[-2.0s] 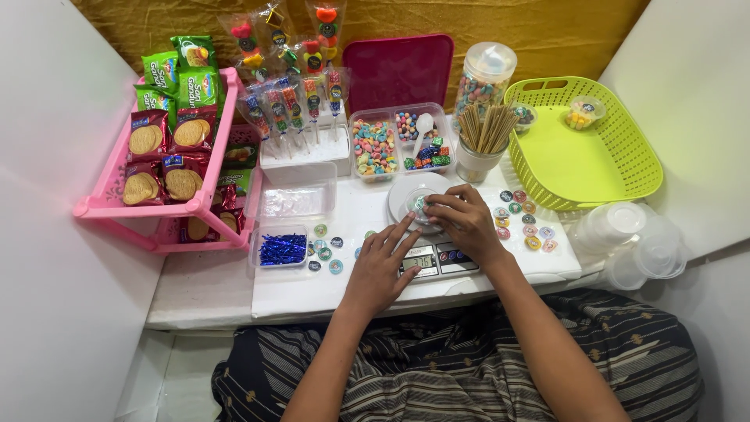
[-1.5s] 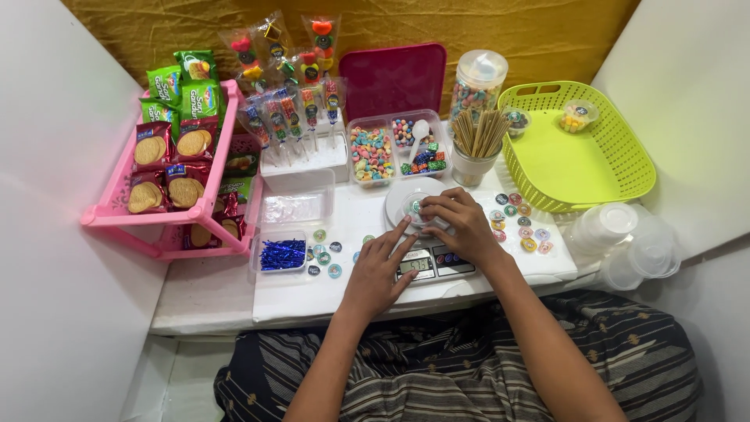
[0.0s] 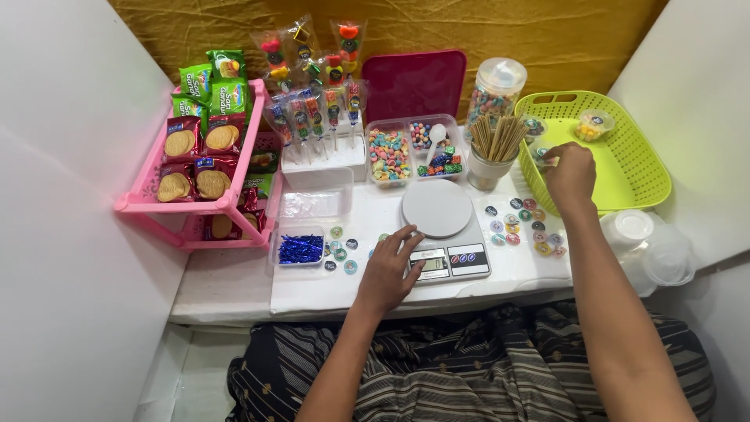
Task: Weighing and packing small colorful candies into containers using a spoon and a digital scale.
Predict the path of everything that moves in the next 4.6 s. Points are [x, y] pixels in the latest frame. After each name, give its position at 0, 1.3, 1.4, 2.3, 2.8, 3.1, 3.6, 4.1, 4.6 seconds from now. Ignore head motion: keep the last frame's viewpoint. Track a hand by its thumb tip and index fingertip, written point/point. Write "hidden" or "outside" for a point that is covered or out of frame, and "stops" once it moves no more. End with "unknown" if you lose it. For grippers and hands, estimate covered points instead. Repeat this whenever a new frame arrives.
small lidded cup of candies: [544, 156] [554, 148] [556, 142] [557, 123] [559, 122] [568, 121] stops
stack of clear plastic cups: [628, 229] [628, 229] [628, 229] hidden hidden hidden hidden [627, 217] [634, 214]
left hand: [423, 261]/[423, 236] [419, 256]/[416, 248] stops
right hand: [550, 173]/[545, 161] [557, 158]/[559, 155] [556, 156]/[563, 154] [563, 154]/[560, 133] [566, 149]/[574, 113] [581, 168]/[604, 147] [595, 246]/[625, 207] [615, 233]/[631, 204] [622, 224]/[643, 192]

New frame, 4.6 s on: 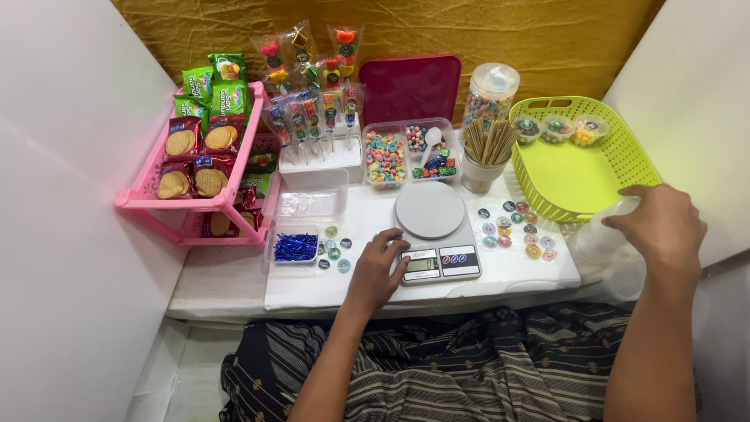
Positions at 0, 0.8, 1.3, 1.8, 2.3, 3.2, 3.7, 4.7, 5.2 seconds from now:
stack of clear plastic cups: [619, 219] [538, 193] [445, 236] [451, 227] [636, 183] [623, 215] [615, 233] stops
clear plastic cup with hinged lid: hidden hidden hidden [408, 248] [406, 243] [411, 240] [417, 235] [430, 215] [534, 163]
left hand: [407, 261]/[406, 249] [407, 261]/[408, 245] [431, 266]/[428, 237] [412, 260]/[414, 261] [403, 265]/[407, 256] [400, 262]/[410, 253] [405, 255]/[411, 241] [416, 265]/[389, 214] [413, 263]/[397, 217]
right hand: [608, 229]/[629, 197] [498, 211]/[536, 157] [414, 266]/[429, 208] [426, 259]/[432, 209] [618, 207]/[629, 155] [540, 223]/[571, 174] [430, 255]/[420, 235] [436, 232]/[435, 203] [526, 182]/[558, 143]

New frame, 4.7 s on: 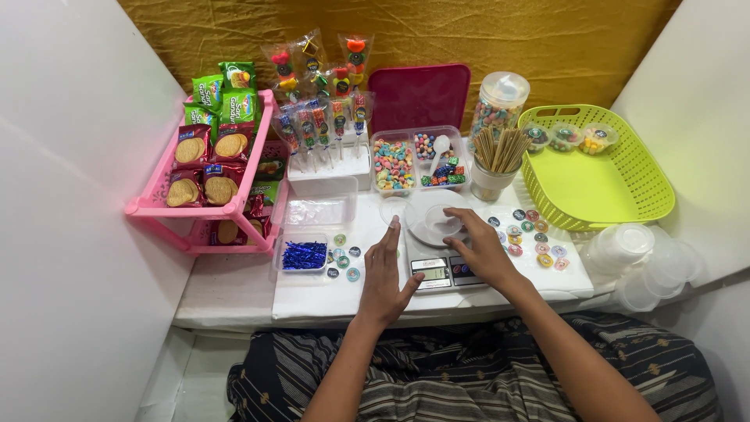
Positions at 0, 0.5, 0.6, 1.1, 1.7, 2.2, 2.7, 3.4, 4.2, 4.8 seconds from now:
stack of clear plastic cups: [628, 244] [628, 244] [628, 242] [627, 235] [626, 228] [652, 203] [568, 207] [475, 253] [619, 230] [613, 238]
clear plastic cup with hinged lid: [439, 222] [546, 170] [619, 158] [609, 236] hidden hidden hidden hidden hidden hidden
left hand: [426, 273]/[399, 221] [424, 271]/[407, 224] [424, 267]/[409, 226] [420, 265]/[415, 246] [419, 266]/[416, 254] [419, 265]/[416, 254] [435, 273]/[431, 248] [458, 282]/[459, 277] [395, 248]/[394, 240] [409, 261]/[415, 247]
right hand: [445, 239]/[445, 210] [538, 189]/[571, 150] [605, 182]/[641, 135] [617, 261]/[611, 221] [614, 254]/[634, 215] [633, 227]/[672, 184] [525, 236]/[568, 171] [453, 288]/[461, 230] [632, 251]/[622, 205] [602, 267]/[608, 215]

